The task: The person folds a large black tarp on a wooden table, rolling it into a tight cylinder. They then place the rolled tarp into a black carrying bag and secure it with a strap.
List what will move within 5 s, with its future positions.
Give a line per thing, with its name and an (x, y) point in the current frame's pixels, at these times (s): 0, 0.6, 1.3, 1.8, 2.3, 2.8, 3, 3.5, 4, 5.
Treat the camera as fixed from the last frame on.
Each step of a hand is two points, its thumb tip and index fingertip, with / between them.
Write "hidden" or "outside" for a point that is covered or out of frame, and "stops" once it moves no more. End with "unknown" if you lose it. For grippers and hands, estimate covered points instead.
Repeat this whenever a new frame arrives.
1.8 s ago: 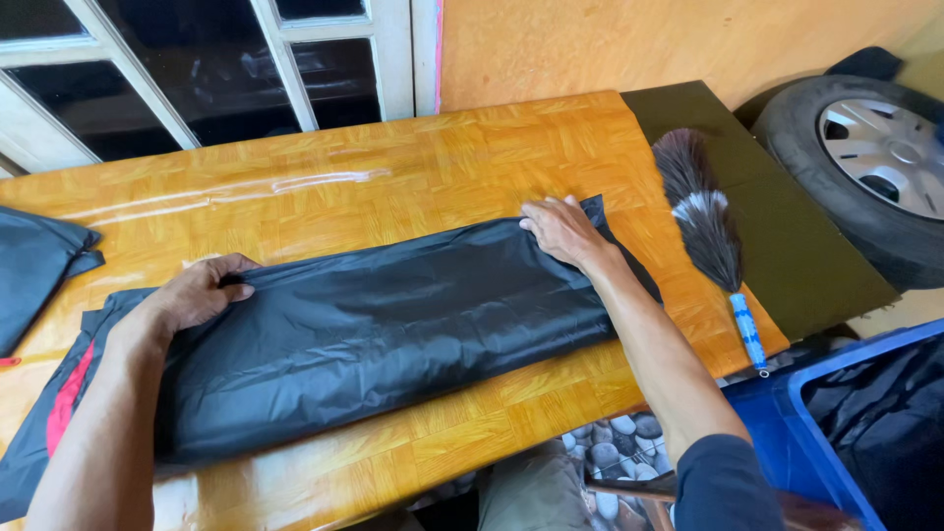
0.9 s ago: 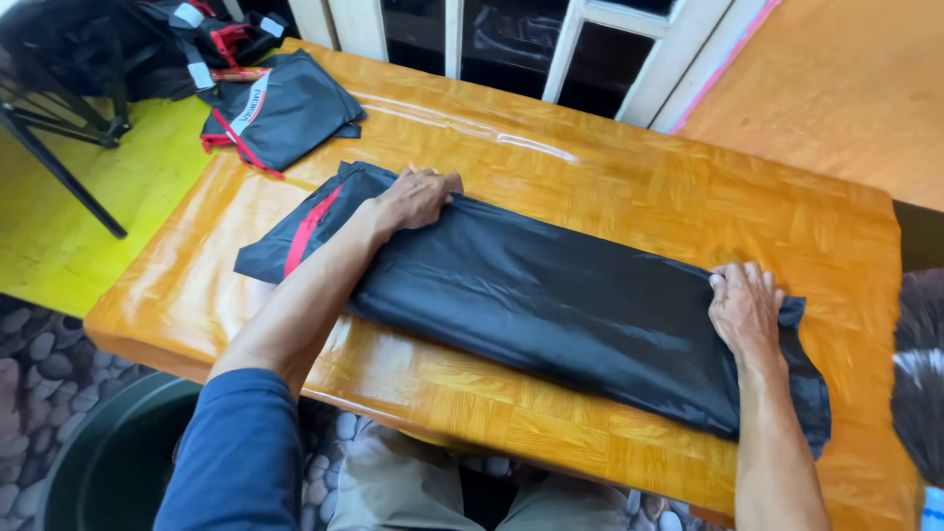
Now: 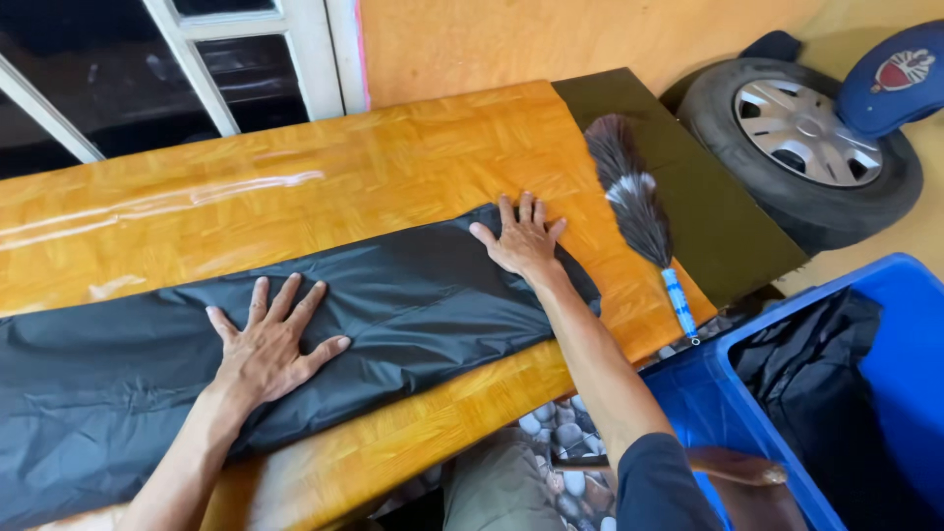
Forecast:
large black tarp with red stripe: (243, 361) (294, 342) (285, 351) (277, 347) (277, 347) (311, 332) (292, 348) (322, 339) (318, 342) (290, 350)
left hand: (345, 338)/(322, 287) (408, 317)/(390, 258) (410, 319)/(391, 257) (410, 319)/(389, 259) (408, 322)/(389, 259) (405, 323)/(385, 258) (369, 294)/(348, 252) (184, 291)/(181, 288) (136, 292)/(123, 305) (103, 319)/(109, 318)
right hand: (475, 223)/(504, 198) (488, 221)/(518, 198) (475, 265)/(511, 229) (466, 246)/(498, 213) (500, 231)/(541, 217) (475, 249)/(509, 216) (471, 249)/(504, 215) (473, 249)/(509, 218) (469, 253)/(509, 219) (468, 257)/(510, 225)

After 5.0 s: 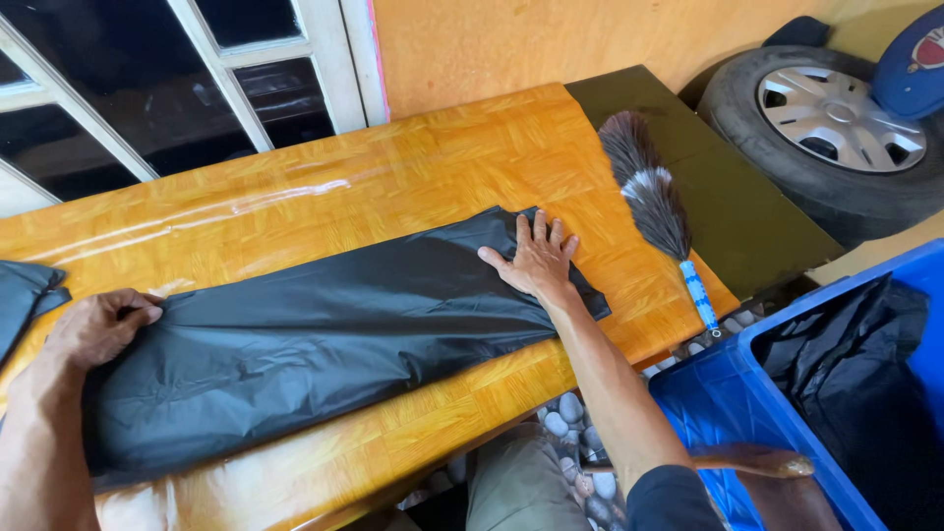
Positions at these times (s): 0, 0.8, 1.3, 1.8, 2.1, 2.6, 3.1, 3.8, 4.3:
large black tarp with red stripe: (317, 339) (329, 342) (335, 355) (222, 239) (316, 325) (335, 318) (358, 306) (344, 309) (343, 314)
left hand: (155, 313)/(160, 312) (165, 315)/(167, 315) (140, 314)/(142, 313) outside (173, 465)/(191, 434) (171, 466)/(192, 433) (146, 457)/(141, 443) (333, 365)/(326, 320) (271, 304)/(231, 263)
right hand: (481, 247)/(522, 217) (471, 250)/(452, 222) (489, 252)/(471, 222) (568, 204)/(554, 208) (523, 299)/(526, 308) (528, 292)/(529, 311) (525, 318)/(503, 302) (528, 319)/(506, 302) (536, 329)/(503, 307)

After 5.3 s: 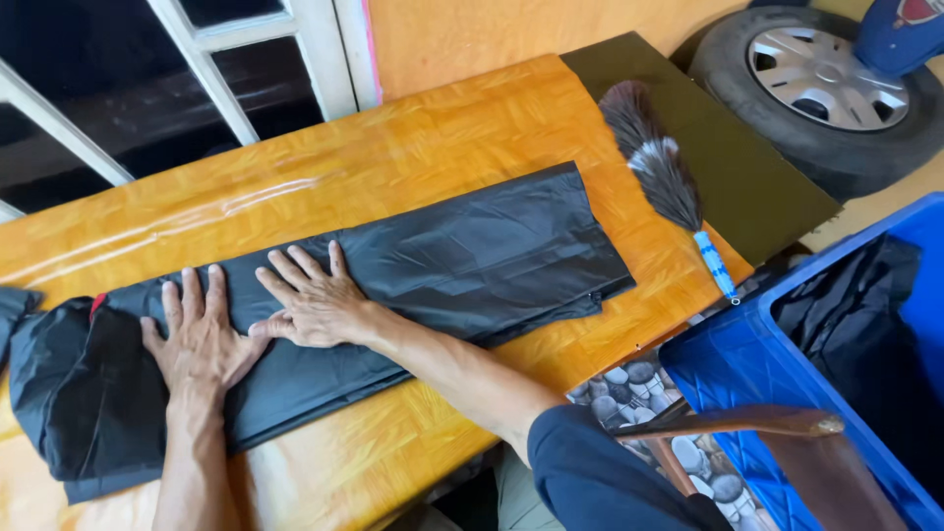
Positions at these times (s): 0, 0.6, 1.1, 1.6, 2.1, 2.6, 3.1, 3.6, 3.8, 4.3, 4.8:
large black tarp with red stripe: (332, 317) (342, 312) (342, 302) (344, 303) (357, 310) (360, 309) (342, 310) (376, 308) (386, 303) (372, 350) (363, 354)
left hand: (275, 320)/(216, 270) (295, 310)/(216, 269) (303, 308)/(225, 267) (293, 312)/(211, 271) (220, 294)/(142, 284) (191, 306)/(114, 298) (152, 312)/(100, 299) (116, 322)/(36, 317) (105, 404)/(24, 448) (106, 522)/(81, 519) (309, 375)/(268, 348)
right hand: (256, 330)/(259, 269) (501, 205)/(528, 174) (320, 282)/(336, 205) (449, 229)/(470, 190) (477, 224)/(500, 192) (479, 224)/(507, 191) (478, 223)/(506, 190) (488, 226)/(510, 190) (489, 226)/(510, 192) (490, 249)/(508, 213) (486, 258)/(505, 220)

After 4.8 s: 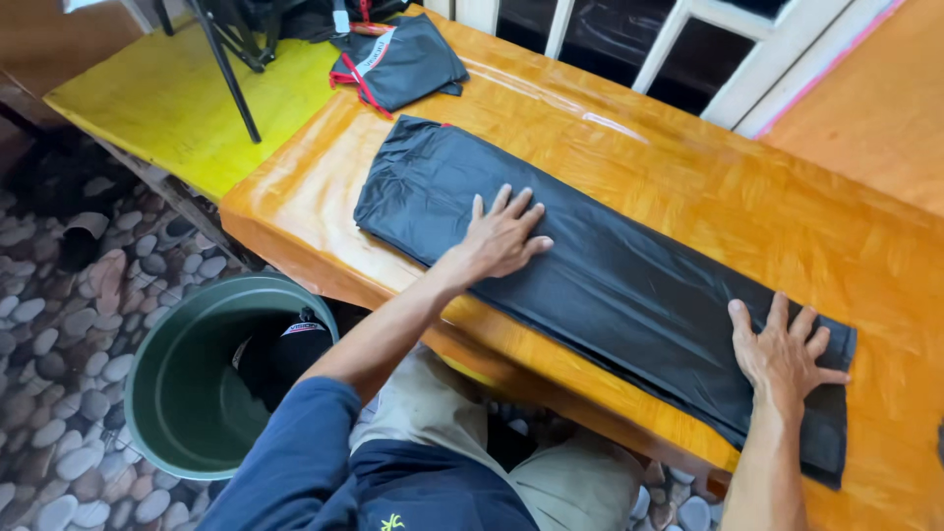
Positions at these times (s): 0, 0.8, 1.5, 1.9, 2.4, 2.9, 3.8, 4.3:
left hand: (550, 242)/(543, 208) (480, 140)/(464, 142) (452, 125)/(441, 121) (444, 133)/(429, 124) (419, 157)/(411, 156) (359, 211)/(359, 193) (365, 207)/(360, 191) (338, 192)/(337, 177)

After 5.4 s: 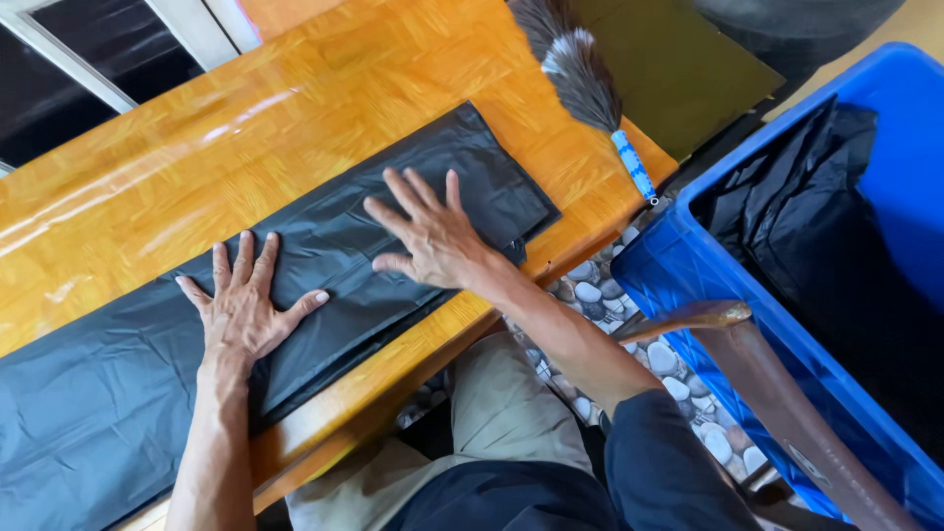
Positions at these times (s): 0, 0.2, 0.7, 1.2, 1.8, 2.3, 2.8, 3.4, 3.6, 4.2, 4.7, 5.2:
large black tarp with red stripe: (236, 336) (233, 341) (231, 340) (225, 335) (237, 337) (227, 357) (227, 354) (228, 351) (244, 346) (262, 311) (249, 331) (217, 351)
feather duster with blue handle: (584, 81) (584, 81) (584, 81) (584, 81) (584, 81) (584, 81) (363, 268) (445, 249) (592, 163) (225, 404) (186, 395) (555, 126)
left hand: (325, 294)/(274, 237) (325, 294)/(275, 238) (324, 294)/(271, 237) (323, 297)/(275, 237) (326, 297)/(272, 240) (322, 302)/(266, 246) (332, 312)/(230, 235) (329, 310)/(257, 242) (318, 323)/(250, 252) (302, 305)/(267, 279) (302, 337)/(258, 298) (346, 343)/(253, 293)
right hand: (374, 266)/(366, 201) (408, 272)/(410, 216) (439, 229)/(463, 187) (254, 286)/(244, 219) (398, 161)/(438, 118) (507, 130)/(536, 93) (449, 307)/(407, 270) (524, 312)/(484, 265) (600, 239)/(617, 222) (297, 389)/(247, 404) (248, 391)/(192, 401) (590, 194)/(579, 150)

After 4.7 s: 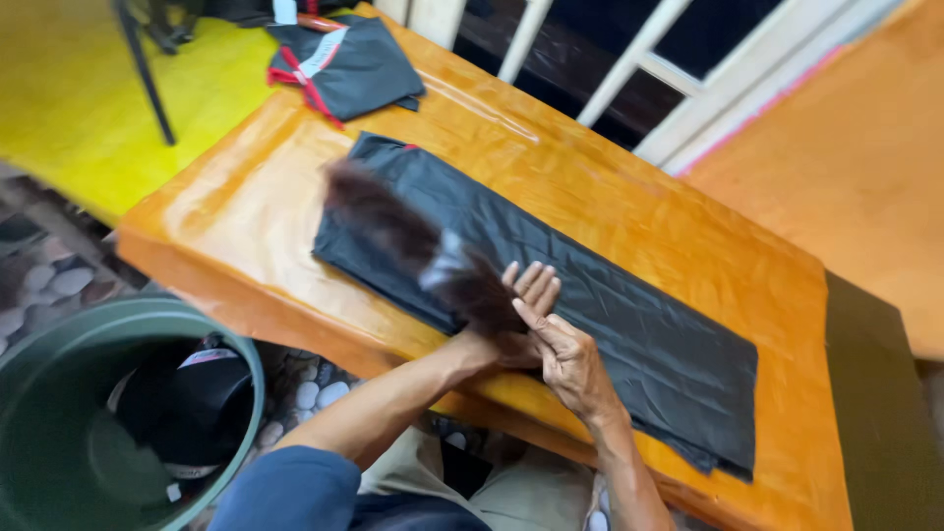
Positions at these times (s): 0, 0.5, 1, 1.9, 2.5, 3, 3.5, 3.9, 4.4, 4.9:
large black tarp with red stripe: (531, 295) (513, 285) (529, 285) (611, 308) (625, 322) (558, 299) (529, 294) (505, 280) stops
feather duster with blue handle: (465, 280) (795, 419) (819, 417) stops
left hand: (549, 335)/(561, 289) (575, 372)/(557, 282) (574, 369)/(563, 283) (552, 361)/(561, 284) (544, 354)/(556, 281) (564, 369)/(564, 287) (570, 372)/(562, 290) (545, 329)/(535, 307) (533, 331)/(531, 314) (536, 334)/(537, 307)
right hand: (531, 333)/(509, 302) (790, 491)/(809, 456) (757, 439)/(746, 444) (735, 434)/(748, 417) (750, 434)/(745, 425) (822, 452)/(849, 441) (598, 315)/(604, 290) (545, 265)/(553, 231) (555, 263)/(565, 249) (558, 277)/(559, 260)

